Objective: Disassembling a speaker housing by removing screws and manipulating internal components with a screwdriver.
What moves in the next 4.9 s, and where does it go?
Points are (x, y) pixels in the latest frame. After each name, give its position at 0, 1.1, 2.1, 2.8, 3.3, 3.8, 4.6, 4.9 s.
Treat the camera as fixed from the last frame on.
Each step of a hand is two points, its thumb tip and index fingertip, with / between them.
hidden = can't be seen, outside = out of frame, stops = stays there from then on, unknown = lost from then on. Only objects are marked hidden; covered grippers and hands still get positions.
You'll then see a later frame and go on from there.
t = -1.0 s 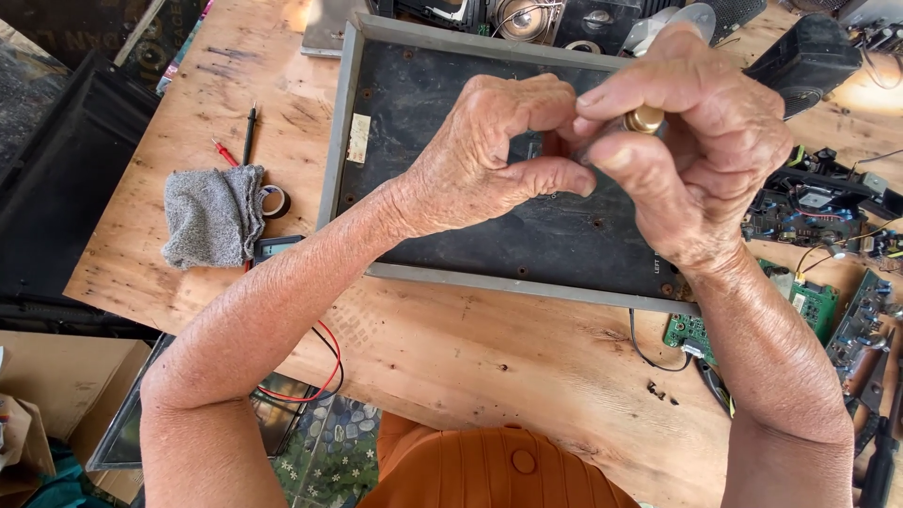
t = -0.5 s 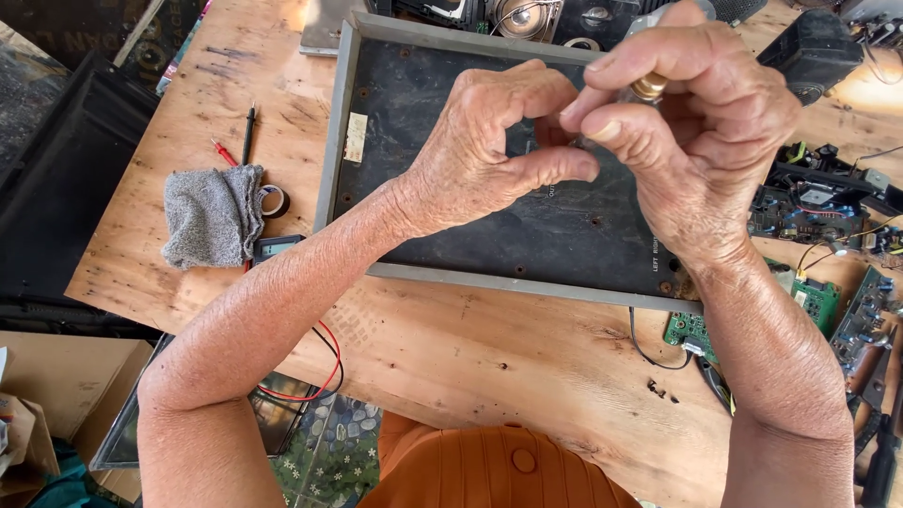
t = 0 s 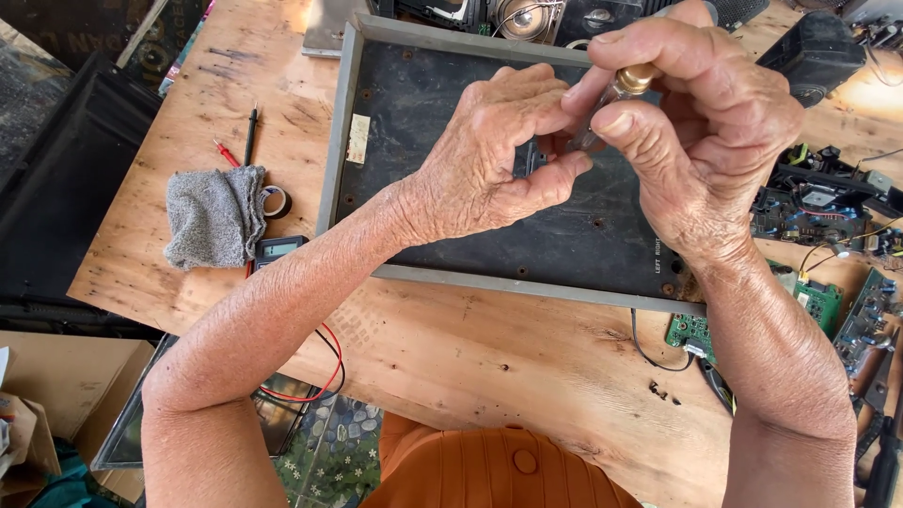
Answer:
clear-handled screwdriver with brass cap: (604, 107) (593, 100) (598, 93) (609, 88) (604, 86) (606, 103) (591, 107) (601, 107)
left hand: (586, 158)/(577, 147) (577, 151)/(573, 146) (593, 153)/(560, 148) (588, 134)/(565, 151) (584, 134)/(587, 150) (584, 130)/(589, 154) (573, 129)/(600, 145) (573, 133)/(587, 160)
right hand: (608, 109)/(604, 47) (630, 96)/(602, 30) (602, 103)/(610, 31) (597, 64)/(623, 33) (614, 89)/(573, 39) (602, 60)/(605, 48) (597, 84)/(582, 70) (603, 55)/(600, 60)

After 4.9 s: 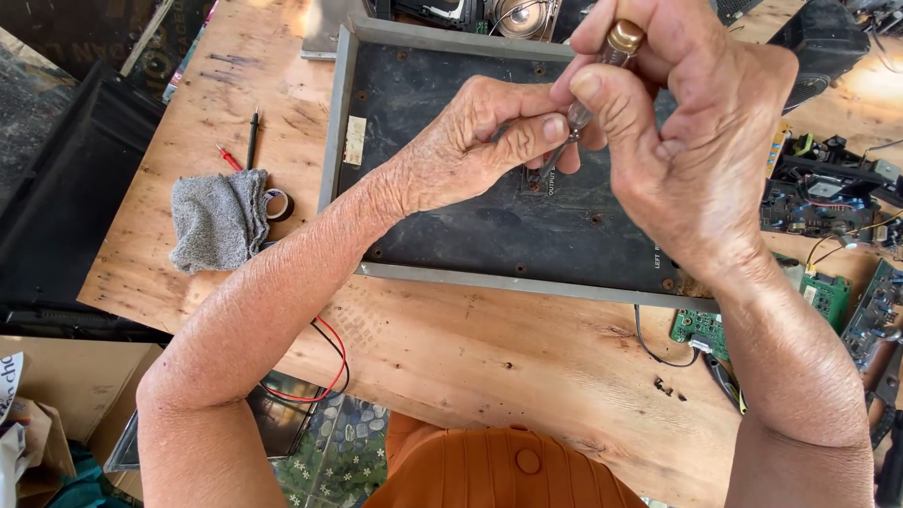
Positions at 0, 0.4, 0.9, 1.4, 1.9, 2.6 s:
left hand: (561, 128)/(578, 156) (584, 161)/(583, 158) (576, 149)/(569, 158) (567, 158)/(565, 175) (565, 141)/(576, 168) (582, 159)/(583, 158)
right hand: (588, 49)/(585, 54) (561, 99)/(556, 77) (561, 70)/(583, 66) (560, 106)/(570, 90) (571, 79)/(587, 68) (586, 111)/(564, 74)

